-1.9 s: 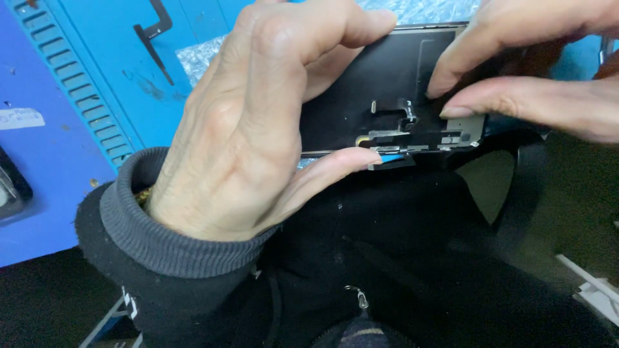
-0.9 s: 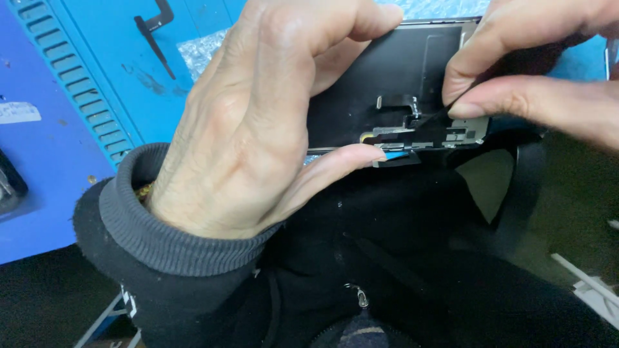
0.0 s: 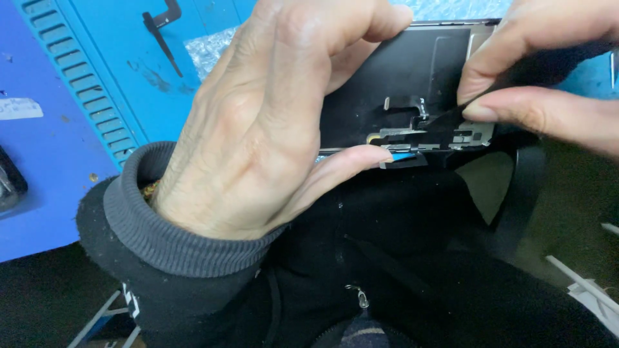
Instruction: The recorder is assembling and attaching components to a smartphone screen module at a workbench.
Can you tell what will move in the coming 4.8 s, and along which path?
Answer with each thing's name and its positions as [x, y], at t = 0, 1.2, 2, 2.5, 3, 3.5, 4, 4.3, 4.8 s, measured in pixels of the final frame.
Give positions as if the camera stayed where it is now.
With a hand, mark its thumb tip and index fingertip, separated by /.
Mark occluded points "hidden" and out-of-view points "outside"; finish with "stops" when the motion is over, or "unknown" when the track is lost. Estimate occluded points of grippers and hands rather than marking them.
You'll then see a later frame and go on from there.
smartphone screen module: [381, 87] [390, 85] [384, 84] [389, 89] [393, 93] [389, 91] [365, 83] [360, 92] hidden
thin black pry strip: [498, 82] [514, 93] [508, 79] [511, 81] [515, 87] [516, 83] [522, 35] [561, 84] outside
left hand: [346, 164]/[347, 36] [269, 117]/[252, 66] [354, 171]/[348, 15] [354, 173]/[351, 15] [327, 139]/[312, 13] [347, 163]/[341, 22] [341, 164]/[334, 3] [356, 175]/outside unknown
right hand: [484, 121]/[475, 105] [515, 129]/[491, 105] [474, 122]/[470, 107] [470, 129]/[467, 113] [470, 133]/[463, 119] [472, 131]/[464, 116] [553, 82]/[546, 63] [549, 95]/[534, 94] outside

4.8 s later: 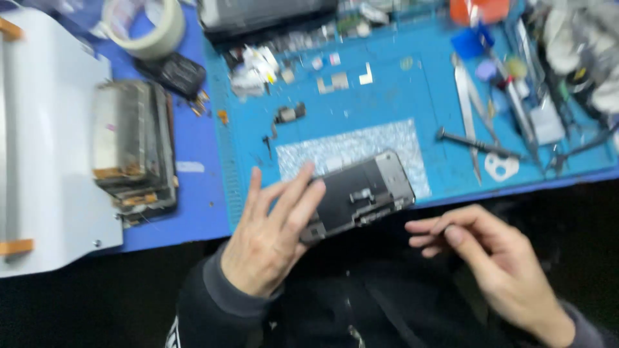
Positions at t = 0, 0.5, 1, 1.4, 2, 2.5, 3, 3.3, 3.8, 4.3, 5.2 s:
smartphone screen module: [350, 197] [364, 200] [353, 207] [346, 193] [335, 205] [294, 189] [281, 180] [286, 180] [279, 183] [272, 182] [280, 179]
thin black pry strip: [447, 232] [451, 168] [449, 184] [446, 194] [397, 198] [321, 194] [333, 187] [333, 186] [331, 186] hidden hidden
left hand: [301, 248]/[319, 184] [322, 263]/[348, 267] [389, 270]/[422, 273] [377, 256]/[352, 190] [321, 242]/[298, 156] [314, 246]/[254, 174] [296, 212]/[233, 172] [294, 205]/[238, 169] [290, 205]/[238, 175] [281, 205]/[240, 176] [277, 201]/[256, 178]
right hand: [452, 230]/[433, 231] [459, 172]/[437, 173] [456, 191]/[442, 179] [450, 193]/[443, 183] [407, 203]/[415, 198] [341, 210]/[317, 197] [348, 207]/[325, 190] [350, 206]/[327, 190] [346, 203]/[324, 190] [335, 197]/[313, 185] [340, 206]/[307, 185]

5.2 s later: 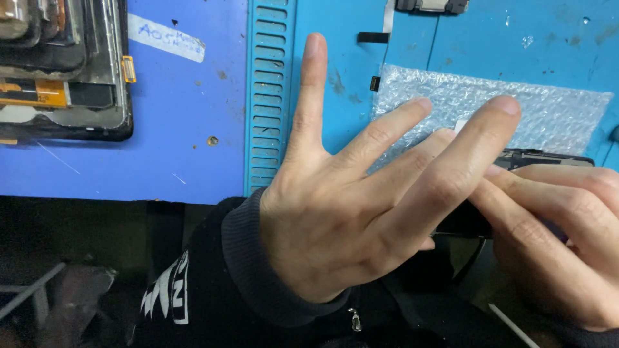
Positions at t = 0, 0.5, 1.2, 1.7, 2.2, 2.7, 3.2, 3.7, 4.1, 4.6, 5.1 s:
smartphone screen module: [510, 162] [505, 157] [511, 149] [511, 147] [507, 150] [498, 153] [502, 156] [498, 155] [503, 154] [496, 158] [493, 162]
left hand: [422, 186]/[462, 141] [453, 192]/[472, 123] [445, 193]/[469, 130] [448, 199]/[469, 135] [438, 197]/[462, 135] [436, 187]/[459, 125] [440, 189]/[458, 128] [442, 186]/[458, 124] [443, 194]/[461, 136] [450, 190]/[457, 136] [437, 188]/[449, 128]
right hand: [491, 214]/[471, 168] [487, 236]/[468, 173] [475, 225]/[471, 174] [472, 238]/[474, 172] [479, 224]/[481, 187] [493, 226]/[461, 177] [499, 225]/[469, 174] [472, 228]/[463, 167] [466, 231]/[462, 165] [464, 230]/[457, 175] [477, 210]/[449, 175]

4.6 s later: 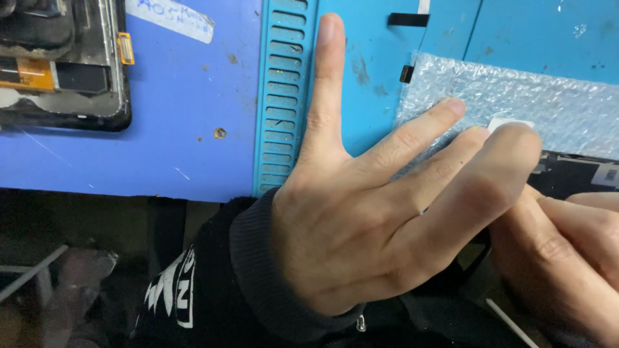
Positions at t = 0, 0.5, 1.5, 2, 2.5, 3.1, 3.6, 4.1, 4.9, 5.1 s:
smartphone screen module: [553, 178] [550, 182] [561, 185] [589, 196] outside outside outside outside outside [594, 179]
thin black pry strip: hidden hidden [502, 175] [529, 214] [526, 209] [525, 195] [525, 191] [524, 188] [524, 174] [517, 177]
left hand: [490, 207]/[510, 149] [475, 203]/[502, 139] [477, 243]/[512, 145] [516, 275]/[532, 138] [536, 292]/[581, 132] [552, 289]/[596, 118] [544, 280]/[591, 119] unknown
right hand: [486, 243]/[488, 186] [504, 224]/[480, 186] [507, 250]/[488, 190] [524, 276]/[548, 224] [549, 276]/[547, 226] [537, 245]/[540, 214] [539, 243]/[537, 204] [534, 247]/[534, 202] [530, 210]/[539, 181] [537, 220]/[523, 185]

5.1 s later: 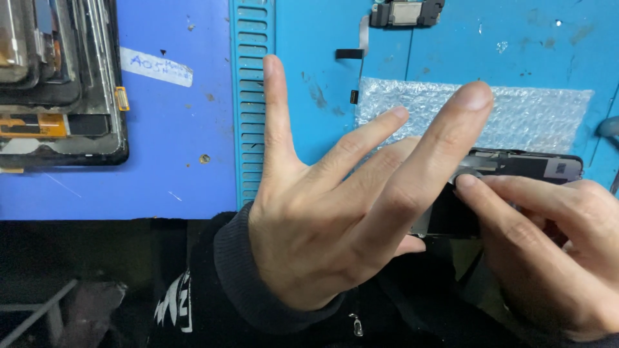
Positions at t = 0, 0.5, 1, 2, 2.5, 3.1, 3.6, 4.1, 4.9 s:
smartphone screen module: [491, 170] [496, 178] [496, 180] [507, 177] [570, 224] outside [604, 245] [536, 173] [516, 163]
thin black pry strip: [468, 173] [461, 178] [460, 177] [468, 176] [505, 269] [509, 273] [514, 277] [500, 192] [467, 183]
left hand: [438, 232]/[443, 132] [435, 221]/[435, 132] [439, 237]/[442, 126] [460, 239]/[463, 126] [479, 304]/[534, 122] [502, 297]/[541, 74] [467, 297]/[525, 129] [445, 246]/[500, 77] [445, 235]/[499, 82]
right hand: [493, 209]/[471, 180] [505, 213]/[463, 187] [503, 220]/[461, 189] [497, 227]/[472, 188] [527, 283]/[546, 271] [474, 215]/[492, 187] [564, 298]/[602, 304] [506, 228]/[507, 203] [495, 216]/[473, 185]

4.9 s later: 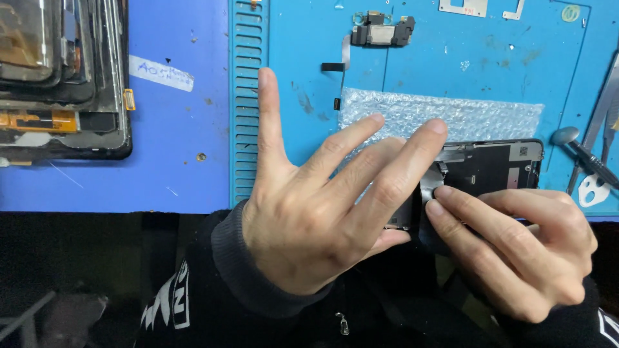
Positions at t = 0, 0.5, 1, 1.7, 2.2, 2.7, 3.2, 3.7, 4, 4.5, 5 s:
smartphone screen module: [459, 180] [452, 180] [451, 177] [452, 174] [454, 174] [450, 170] [453, 162] [449, 160] stops
thin black pry strip: [430, 196] [430, 196] [436, 195] [444, 195] [430, 194] [426, 199] [437, 181] [426, 180] [425, 184] [426, 179] [421, 182]
left hand: [415, 240]/[437, 124] [419, 238]/[430, 128] [415, 237]/[428, 131] [421, 241]/[430, 131] [415, 239]/[430, 132] [420, 234]/[417, 137] [434, 231]/[421, 131] [420, 228]/[408, 137] [412, 221]/[413, 134] [414, 229]/[401, 137] [412, 232]/[397, 141]
right hand: [454, 223]/[435, 197] [453, 222]/[433, 197] [470, 217]/[447, 191] [466, 208]/[453, 185] [460, 210]/[439, 187] [457, 219]/[430, 186] [463, 211]/[447, 178] [448, 222]/[431, 182] [437, 223]/[425, 181] [450, 228]/[427, 181] [446, 230]/[425, 180]

